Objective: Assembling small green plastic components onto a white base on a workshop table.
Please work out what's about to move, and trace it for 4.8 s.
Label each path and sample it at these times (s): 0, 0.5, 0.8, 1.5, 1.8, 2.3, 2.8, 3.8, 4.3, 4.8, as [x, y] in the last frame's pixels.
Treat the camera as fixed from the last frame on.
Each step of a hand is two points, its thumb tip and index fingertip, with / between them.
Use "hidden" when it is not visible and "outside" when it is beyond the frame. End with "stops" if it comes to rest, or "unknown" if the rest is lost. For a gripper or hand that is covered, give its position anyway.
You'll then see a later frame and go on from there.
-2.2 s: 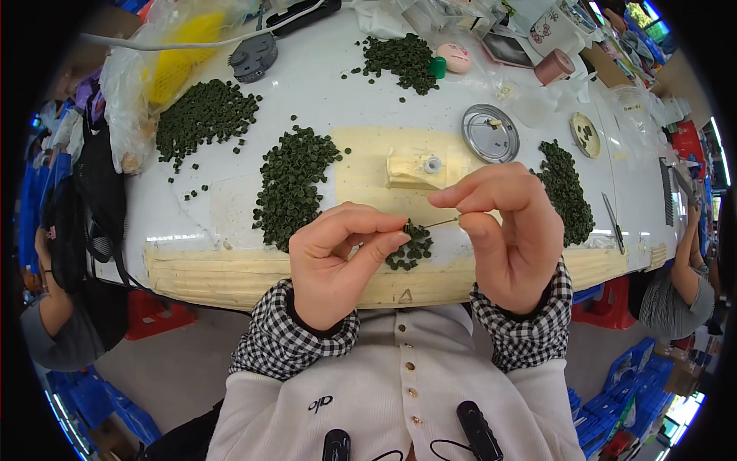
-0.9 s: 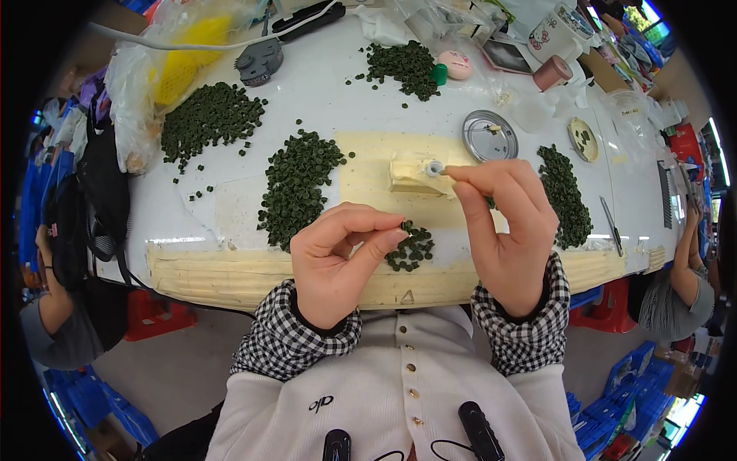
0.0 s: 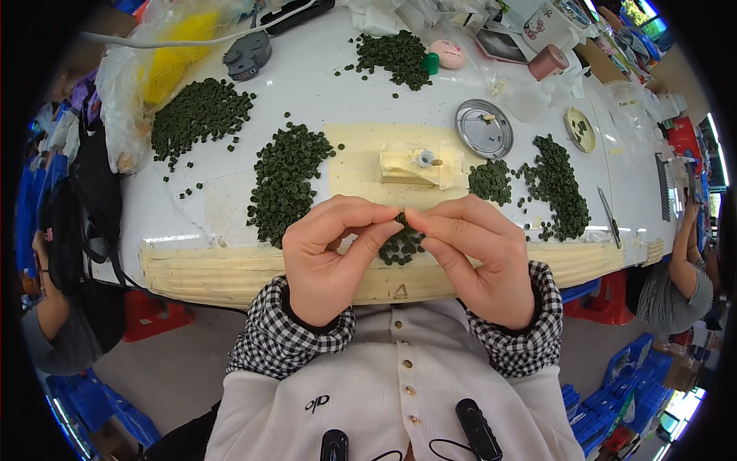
small dark green plastic wheel component: [401, 218] [373, 215] [374, 212] [374, 212] hidden hidden hidden hidden hidden hidden
small dark green plastic wheel component: hidden hidden [314, 212] [370, 231] [409, 225] [409, 228] [402, 225] [407, 226] [398, 222] [399, 222]
tiny green plastic disc: hidden hidden hidden [438, 236] [424, 226] [414, 226] [406, 225] hidden hidden hidden
left hand: [387, 230]/[391, 213] [358, 234]/[357, 223] [300, 220]/[300, 210] [359, 242]/[357, 224] [394, 239]/[405, 212] [393, 236]/[401, 218] [386, 228]/[396, 220] [394, 240]/[403, 213] [388, 238]/[389, 216] [388, 234]/[394, 213]
right hand: [429, 242]/[414, 217] [481, 238]/[488, 236] [488, 231]/[490, 228] [443, 246]/[443, 220] [436, 239]/[426, 216] [420, 235]/[421, 222] [415, 243]/[415, 223] [421, 246]/[410, 217] stops

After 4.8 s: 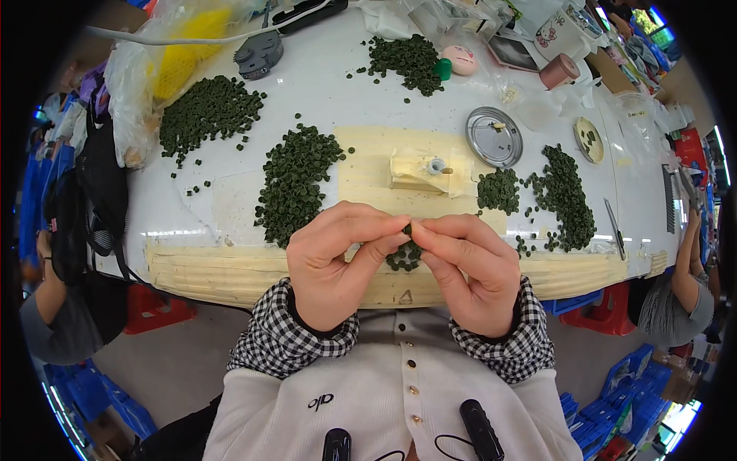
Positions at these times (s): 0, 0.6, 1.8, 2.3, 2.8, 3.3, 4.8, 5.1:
small dark green plastic wheel component: [407, 228] [406, 224] [408, 230] [404, 225] [404, 229] [405, 230] [394, 210] [394, 210]
left hand: [394, 239]/[402, 219] [396, 240]/[399, 216] [398, 243]/[402, 222] [392, 239]/[393, 218] [394, 241]/[400, 218] [395, 244]/[398, 220] [355, 223]/[367, 207] [353, 221]/[366, 207]
right hand: [425, 256]/[414, 226] [451, 177]/[457, 161] [459, 155]/[474, 149] [427, 251]/[418, 215] [419, 258]/[408, 225] [420, 263]/[410, 224] [547, 203]/[546, 189] [530, 193]/[530, 181]

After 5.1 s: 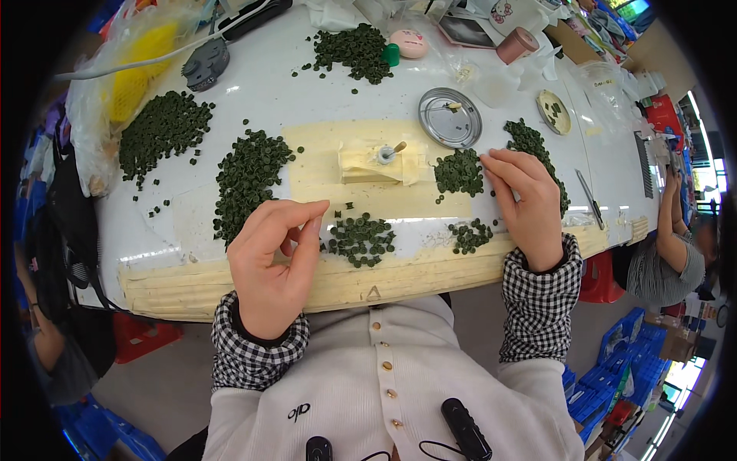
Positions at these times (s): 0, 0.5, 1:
right hand: [495, 173]/[494, 160] [488, 223]/[484, 210] [472, 230]/[471, 219]

